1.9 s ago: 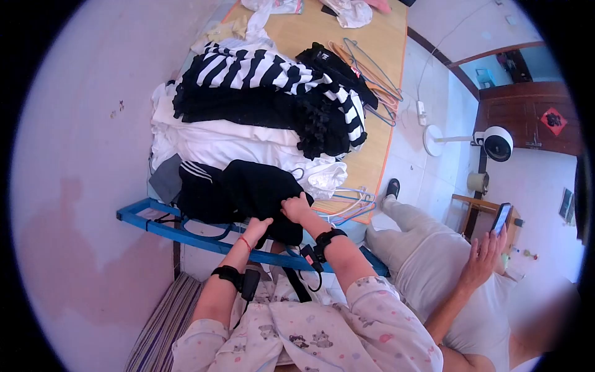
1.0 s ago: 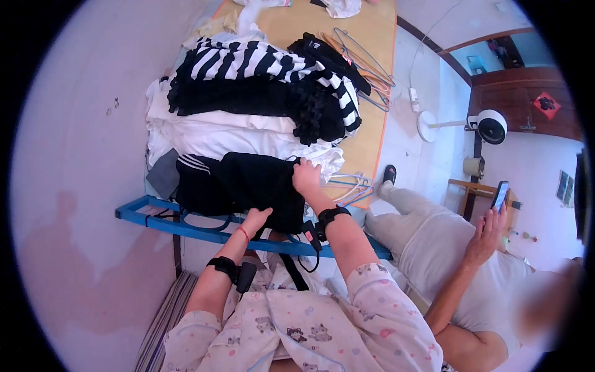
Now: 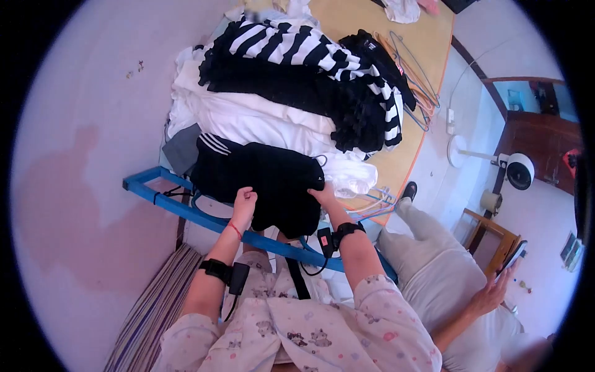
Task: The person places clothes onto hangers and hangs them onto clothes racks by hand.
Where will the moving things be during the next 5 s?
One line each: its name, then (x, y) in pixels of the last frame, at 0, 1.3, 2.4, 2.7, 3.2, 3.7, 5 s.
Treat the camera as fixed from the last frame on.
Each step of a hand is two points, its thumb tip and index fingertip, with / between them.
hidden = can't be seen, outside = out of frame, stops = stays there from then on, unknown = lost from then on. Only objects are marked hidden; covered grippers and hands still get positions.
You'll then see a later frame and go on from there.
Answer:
black collared shirt: (282, 186) (293, 228) (313, 232) (309, 230) (310, 222) (311, 216) (313, 211)
purple hanger: (320, 163) (331, 231) (367, 222) (362, 219) (361, 211) (358, 201) (376, 197)
left hand: (254, 191)/(251, 186) (261, 222)/(257, 219) (280, 232)/(268, 222) (276, 231)/(265, 224) (278, 218)/(263, 216) (278, 238)/(264, 208) (256, 210)/(264, 199)
right hand: (308, 190)/(318, 181) (320, 243)/(331, 234) (377, 215)/(353, 212) (369, 216)/(348, 216) (364, 208)/(347, 207) (362, 197)/(344, 200) (390, 192)/(369, 196)

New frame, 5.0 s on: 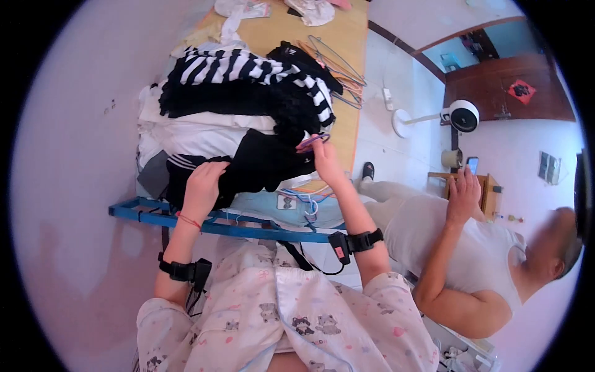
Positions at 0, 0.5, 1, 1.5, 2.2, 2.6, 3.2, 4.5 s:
black collared shirt: (265, 162) (267, 161) (259, 164) (279, 190) (264, 192) (254, 190) (264, 204) (281, 253)
purple hanger: (311, 142) (314, 139) (309, 146) (314, 184) (273, 152) (262, 169) (290, 177) (319, 240)
left hand: (224, 170)/(228, 160) (231, 172)/(229, 166) (188, 164)/(193, 154) (217, 192)/(210, 181) (207, 186)/(215, 169) (183, 192)/(197, 176) (180, 187)/(179, 180) (214, 260)/(205, 244)
right hand: (319, 134)/(307, 145) (317, 131)/(313, 116) (336, 170)/(335, 155) (339, 192)/(353, 155) (340, 180)/(338, 166) (325, 198)/(325, 167) (345, 189)/(339, 174) (365, 249)/(359, 239)

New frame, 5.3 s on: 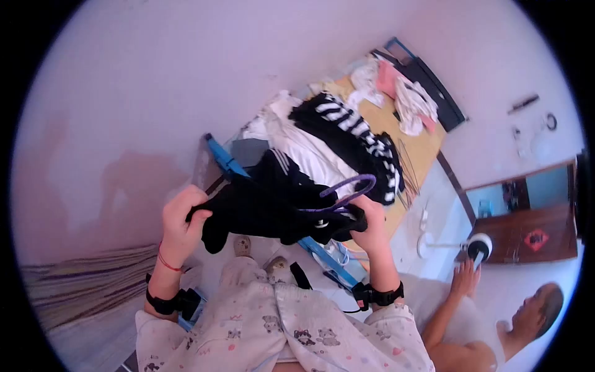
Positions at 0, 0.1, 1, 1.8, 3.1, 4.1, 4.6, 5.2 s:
black collared shirt: (274, 212) (228, 213) outside outside outside outside outside outside
purple hanger: (333, 205) (293, 196) outside outside hidden outside outside outside
left hand: (218, 212)/(206, 199) (192, 217)/(181, 197) outside outside outside outside outside outside
right hand: (341, 216)/(345, 200) (312, 204)/(311, 187) (210, 350)/(171, 332) outside outside outside outside outside

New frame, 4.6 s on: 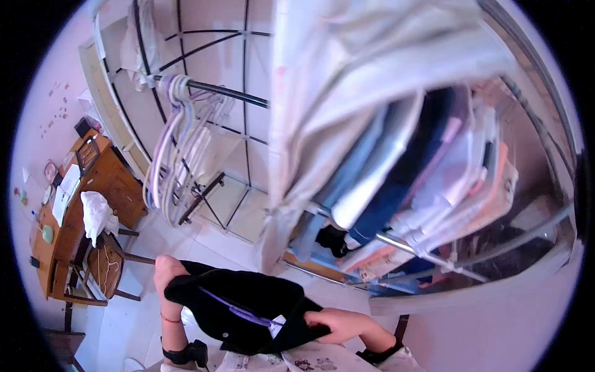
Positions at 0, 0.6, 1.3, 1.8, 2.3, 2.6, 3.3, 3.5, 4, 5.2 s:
black collared shirt: (242, 307) (104, 211) (90, 118) (112, 66) (143, 30) (148, 29) (131, 18) (123, 25) (90, 51) hidden
purple hanger: (242, 312) (112, 215) (98, 92) (93, 37) outside outside outside hidden hidden hidden
left hand: (189, 271)/(185, 271) (85, 197)/(93, 197) (121, 83)/(120, 73) (114, 58)/(124, 47) (95, 58)/(110, 43) (100, 58)/(113, 46) (122, 52)/(122, 39) (120, 62)/(118, 48) (93, 89)/(94, 72) (419, 353)/(461, 319)
right hand: (317, 340)/(310, 326) (144, 247)/(149, 245) (96, 137)/(101, 133) (112, 51)/(120, 51) (132, 2)/(140, 3) (139, 1)/(147, 3) (124, 30)/(129, 14) (118, 42)/(119, 25) (82, 89)/(87, 76) outside

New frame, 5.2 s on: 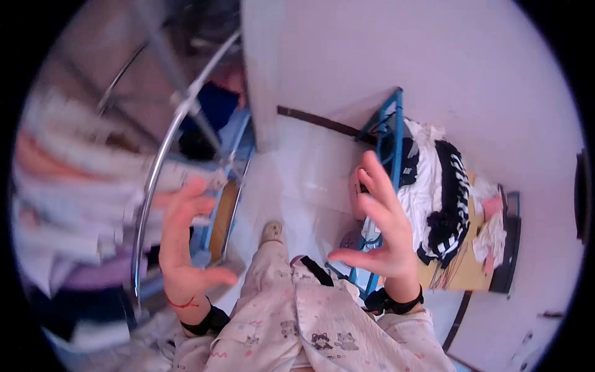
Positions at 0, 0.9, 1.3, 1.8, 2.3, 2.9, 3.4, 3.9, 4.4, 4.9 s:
black garment with three white stripes: (407, 163) (407, 163) (407, 163) (407, 163) (407, 163) (429, 171) (460, 142) (484, 147) (475, 146) (482, 138)
mint green wire hanger: hidden (371, 182) (371, 182) (371, 182) (363, 191) (423, 196) (470, 170) (497, 152) (497, 174) (489, 126)
left hand: (246, 284)/(185, 189) (446, 91)/(456, 87) (437, 94)/(440, 94) (434, 114)/(435, 116) (417, 170)/(418, 164) (442, 157)/(442, 161) (475, 138)/(476, 141) (494, 135)/(501, 142) (507, 116)/(511, 121) (482, 102)/(486, 102)
right hand: (330, 263)/(362, 185) (467, 145)/(478, 138) (423, 170)/(423, 175) (388, 183)/(381, 188) (379, 192)/(372, 194) (432, 195)/(429, 196) (478, 177)/(477, 177) (499, 150)/(501, 152) (452, 163)/(457, 170) (494, 182)/(496, 178)

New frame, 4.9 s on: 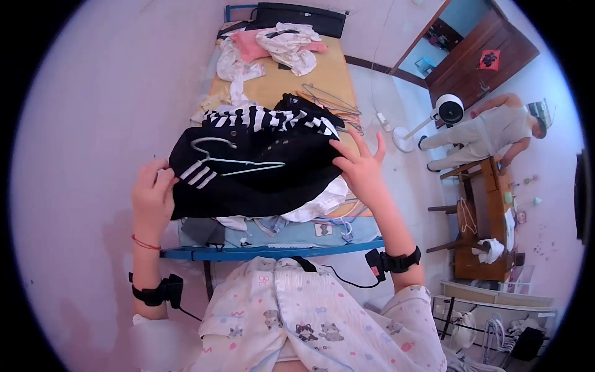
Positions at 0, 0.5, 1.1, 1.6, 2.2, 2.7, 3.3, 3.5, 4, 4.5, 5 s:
black garment with three white stripes: (253, 177) (272, 219) (349, 268) (436, 315) (459, 329) (439, 358) (455, 338) (471, 316) (497, 289) (499, 312) (501, 318)
mint green wire hanger: (228, 164) (267, 189) (376, 267) (464, 316) (479, 333) (460, 366) (476, 342) (492, 317) (508, 302) (509, 317) (514, 326)
left hand: (172, 178)/(171, 172) (213, 195)/(212, 189) (346, 251)/(351, 248) (467, 301)/(470, 300) (491, 319)/(493, 322) (477, 354)/(478, 355) (488, 329)/(487, 335) (502, 306)/(500, 312) (514, 300)/(513, 303) (520, 314)/(519, 316) (517, 319)/(520, 322)
right hand: (344, 166)/(339, 162) (318, 213)/(317, 196) (408, 289)/(416, 280) (458, 348)/(466, 341) (469, 356)/(476, 352) outside (472, 354)/(476, 353) (489, 330)/(490, 332) (514, 296)/(515, 302) (512, 313)/(514, 315) (523, 322)/(522, 325)

